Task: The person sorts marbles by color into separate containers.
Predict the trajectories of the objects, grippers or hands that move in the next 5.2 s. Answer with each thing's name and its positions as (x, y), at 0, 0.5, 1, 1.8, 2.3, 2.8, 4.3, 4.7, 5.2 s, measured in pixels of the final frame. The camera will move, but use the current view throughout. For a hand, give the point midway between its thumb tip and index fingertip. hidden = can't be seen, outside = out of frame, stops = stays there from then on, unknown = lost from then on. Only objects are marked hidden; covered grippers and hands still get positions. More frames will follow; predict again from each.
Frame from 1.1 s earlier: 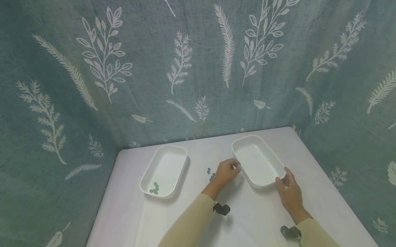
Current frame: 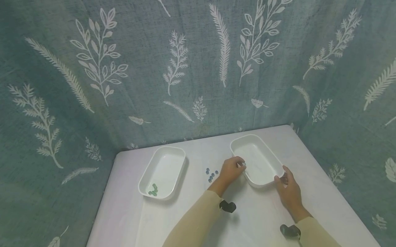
blue glass marble: (244, 165) (252, 169) (260, 173) stops
blue glass marble: (210, 180) (210, 180) (210, 180) hidden hidden hidden (211, 179) (218, 176) (225, 170)
left hand: (240, 163) (238, 164) (236, 164) (216, 172) (207, 174) (204, 178) (208, 178) (214, 174) (221, 169)

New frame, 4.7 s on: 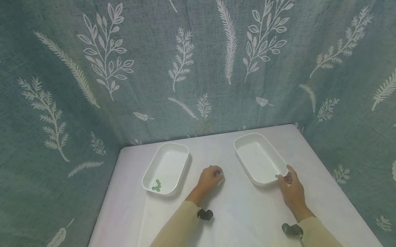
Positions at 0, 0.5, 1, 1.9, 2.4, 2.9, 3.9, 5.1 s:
blue glass marble: (222, 174) (229, 168) (236, 165) (246, 163) (246, 162) (246, 162) stops
left hand: (217, 172) (224, 167) (232, 164) (241, 163) (242, 162) (241, 162) (240, 162) (211, 168)

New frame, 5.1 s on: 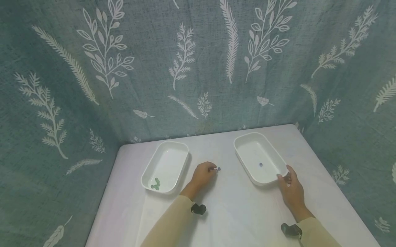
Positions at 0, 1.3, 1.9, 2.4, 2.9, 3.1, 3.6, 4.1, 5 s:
blue glass marble: hidden (213, 173) (214, 173) (224, 170) (232, 166) (235, 164) (239, 161) (243, 161) (243, 160)
left hand: (211, 168) (209, 173) (211, 172) (220, 169) (228, 166) (231, 163) (236, 160) stops

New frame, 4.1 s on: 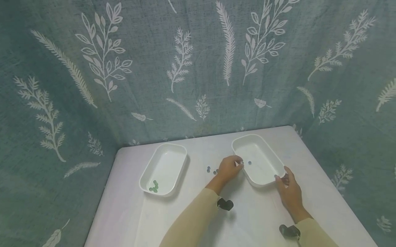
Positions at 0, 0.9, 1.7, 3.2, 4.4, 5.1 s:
blue glass marble: (242, 163) (241, 161) (255, 164) stops
left hand: (237, 162) (237, 160) (236, 160) (221, 166) (204, 168) (204, 169)

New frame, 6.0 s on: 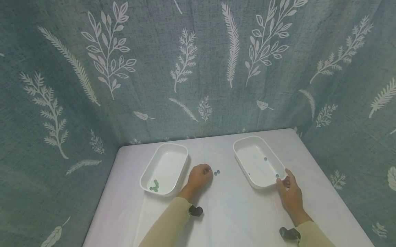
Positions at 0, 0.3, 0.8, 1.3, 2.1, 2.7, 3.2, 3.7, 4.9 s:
blue glass marble: (210, 171) (213, 170) (219, 169) (233, 168) (244, 168) (247, 168) (254, 163) hidden hidden
left hand: (206, 169) (209, 169) (215, 168) (228, 166) (240, 167) (242, 167) (241, 167) (227, 167) (206, 166)

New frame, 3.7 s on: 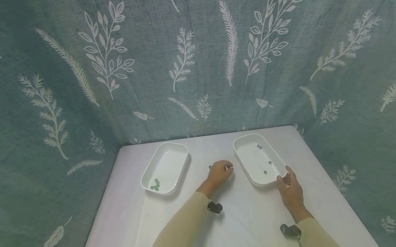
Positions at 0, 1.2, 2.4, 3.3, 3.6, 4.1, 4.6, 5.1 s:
blue glass marble: (210, 167) (210, 167) (209, 167) (211, 165) (216, 165) (226, 167) (234, 168) (242, 171)
left hand: (227, 166) (205, 165) (204, 167) (207, 165) (211, 165) (222, 166) (230, 167) (237, 169)

